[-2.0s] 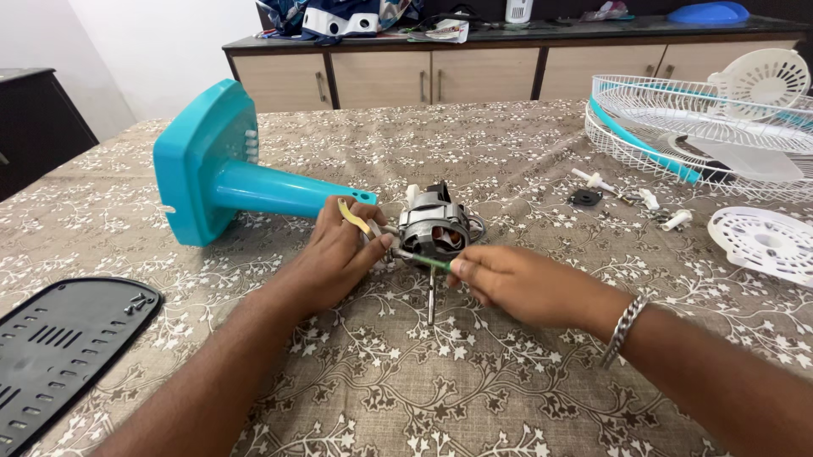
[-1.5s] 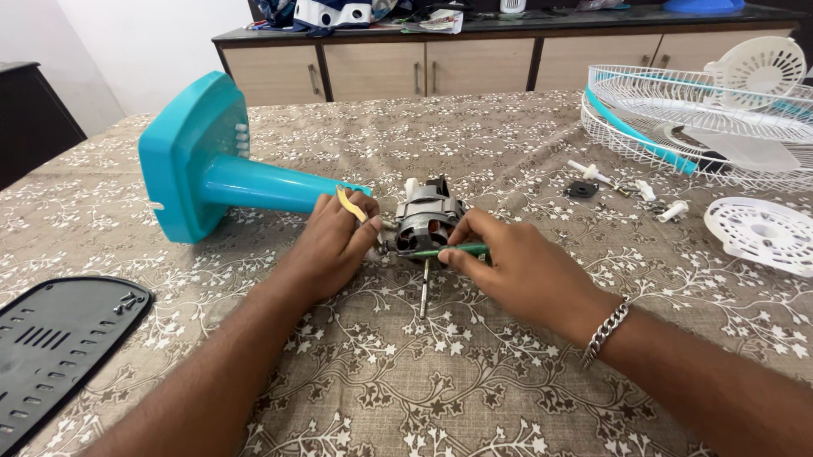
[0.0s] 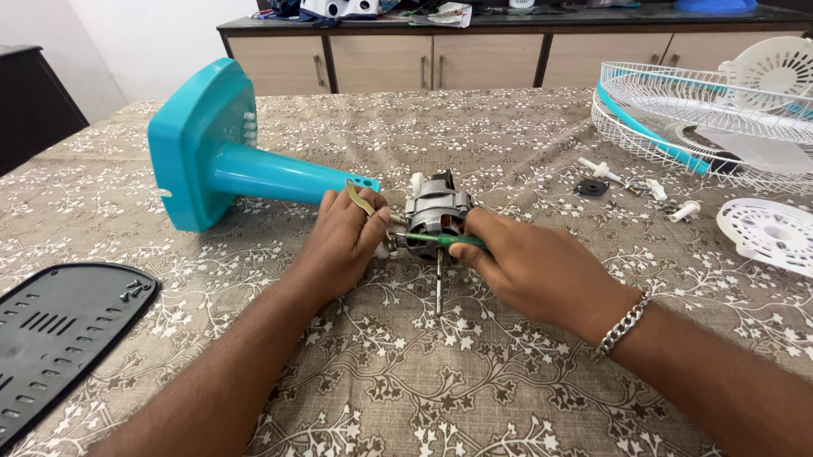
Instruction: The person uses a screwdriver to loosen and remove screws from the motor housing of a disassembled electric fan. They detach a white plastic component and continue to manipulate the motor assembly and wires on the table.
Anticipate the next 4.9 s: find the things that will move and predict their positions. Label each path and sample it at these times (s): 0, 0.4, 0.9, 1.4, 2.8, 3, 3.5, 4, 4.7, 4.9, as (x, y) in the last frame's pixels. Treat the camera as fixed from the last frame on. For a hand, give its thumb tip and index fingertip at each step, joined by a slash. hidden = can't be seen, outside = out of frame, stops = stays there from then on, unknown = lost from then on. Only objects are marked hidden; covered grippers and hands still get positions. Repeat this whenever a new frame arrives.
left hand: (386, 213)/(384, 212) (386, 214)/(387, 216) (385, 212)/(386, 216) (386, 208)/(385, 213) (395, 228)/(395, 222) stops

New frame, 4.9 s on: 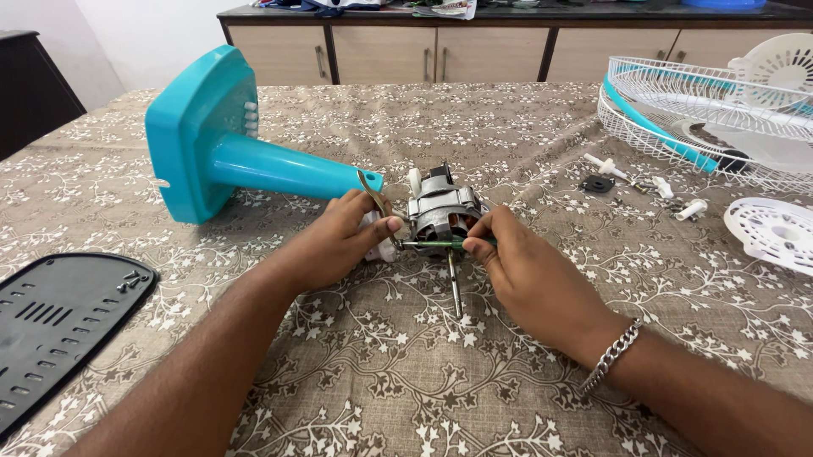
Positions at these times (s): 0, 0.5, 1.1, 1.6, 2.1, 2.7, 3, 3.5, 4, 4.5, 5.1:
green screwdriver: (452, 244) (452, 244) (458, 241) (457, 241) (456, 244) (450, 251) (448, 251) (453, 249) (430, 263) (454, 249) (456, 248)
left hand: (397, 220)/(392, 206) (397, 220)/(394, 207) (406, 218)/(392, 212) (406, 218)/(392, 209) (403, 214)/(386, 216) (400, 217)/(379, 221) (400, 216)/(381, 221) (401, 216)/(385, 219) (412, 217)/(401, 210) (404, 220)/(390, 217) (405, 219)/(392, 214)
right hand: (469, 244)/(483, 246) (470, 244)/(483, 247) (468, 234)/(479, 247) (469, 233)/(476, 233) (465, 237)/(475, 252) (452, 253)/(473, 251) (453, 250)/(477, 256) (455, 257)/(478, 257) (438, 272)/(456, 267) (459, 256)/(479, 255) (462, 255)/(474, 253)

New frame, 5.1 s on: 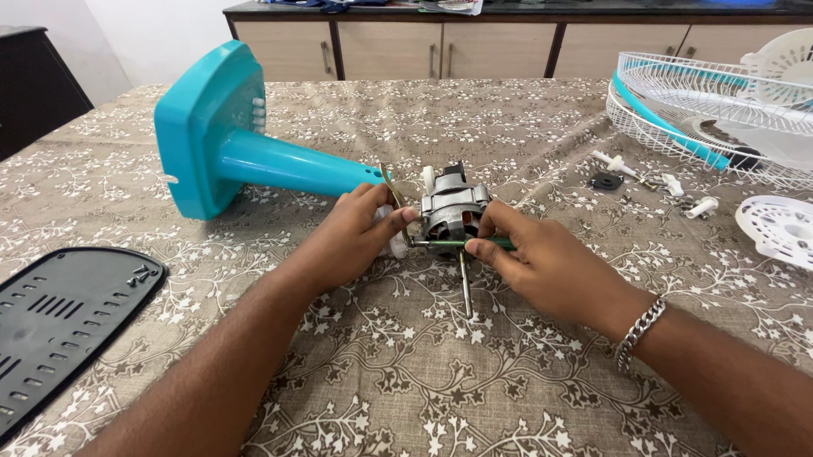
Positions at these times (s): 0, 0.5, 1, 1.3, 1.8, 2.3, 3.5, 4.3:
right hand: (470, 249)/(482, 247) (467, 241)/(483, 266) (465, 257)/(480, 261) (465, 248)/(483, 252) (468, 248)/(490, 249) (469, 245)/(489, 252) (462, 262)/(487, 261) (463, 254)/(481, 269)

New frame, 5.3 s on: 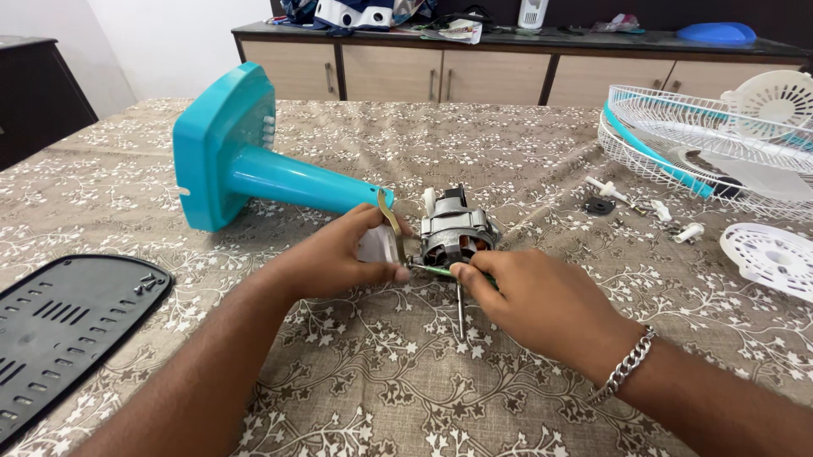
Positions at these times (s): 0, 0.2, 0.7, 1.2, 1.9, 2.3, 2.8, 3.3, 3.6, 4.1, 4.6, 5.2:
green screwdriver: (448, 273) (451, 273) (458, 273) (459, 270) (458, 277) (465, 269) (466, 269) (466, 271) (464, 271) (457, 275) (471, 270) (462, 257)
white plastic bracket with curved metal link: (379, 245) (379, 246) (380, 248) (381, 249) (384, 251) (384, 252) (383, 250) (385, 250) (386, 250) (392, 249) (395, 247) (384, 250)
left hand: (407, 278)/(408, 233) (406, 282)/(408, 231) (405, 281)/(398, 254) (408, 280)/(403, 256) (411, 281)/(410, 259) (413, 280)/(406, 257) (414, 278)/(403, 258) (414, 278)/(407, 258) (415, 278)/(409, 257) (412, 276)/(405, 254) (417, 282)/(410, 252) (415, 274)/(398, 252)
right hand: (455, 273)/(486, 297) (458, 274)/(489, 301) (461, 269)/(484, 311) (463, 265)/(481, 302) (459, 291)/(476, 298) (470, 281)/(474, 264) (469, 281)/(480, 266) (474, 289)/(482, 270) (472, 283)/(494, 274) (468, 274)/(483, 294) (477, 284)/(491, 273) (471, 267)/(480, 262)

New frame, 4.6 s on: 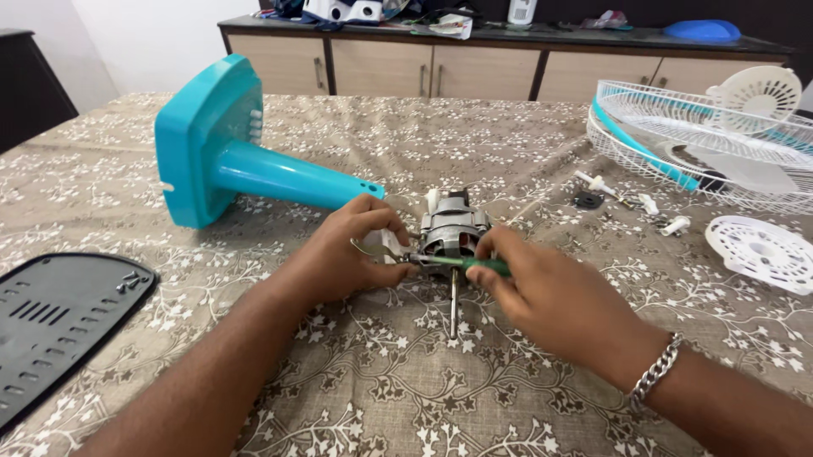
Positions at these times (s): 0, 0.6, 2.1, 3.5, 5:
green screwdriver: (464, 263) (455, 250) (455, 256) (441, 261) (451, 255)
left hand: (410, 276)/(403, 246) (408, 268)/(391, 245) (407, 270)/(396, 252) (397, 279)/(391, 241) (398, 274)/(387, 240)
right hand: (470, 276)/(484, 266) (464, 260)/(473, 255) (462, 267)/(479, 261) (446, 262)/(466, 270) (457, 262)/(471, 249)

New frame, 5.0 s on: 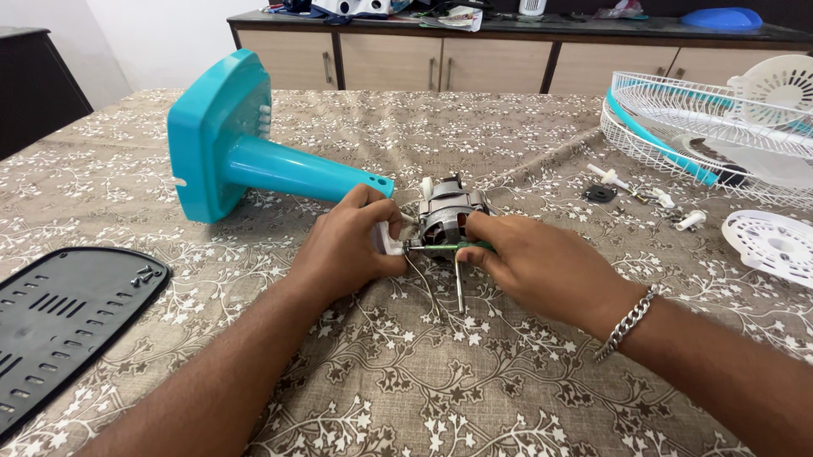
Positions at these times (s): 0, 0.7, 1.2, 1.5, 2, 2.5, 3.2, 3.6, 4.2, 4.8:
right hand: (461, 254)/(476, 241) (463, 263)/(476, 246) (458, 263)/(482, 245) (449, 259)/(468, 244) (445, 259)/(474, 262) (469, 263)/(480, 248) (454, 263)/(470, 260) (447, 252)/(460, 262) (459, 264)/(477, 253) (460, 258)/(481, 247)

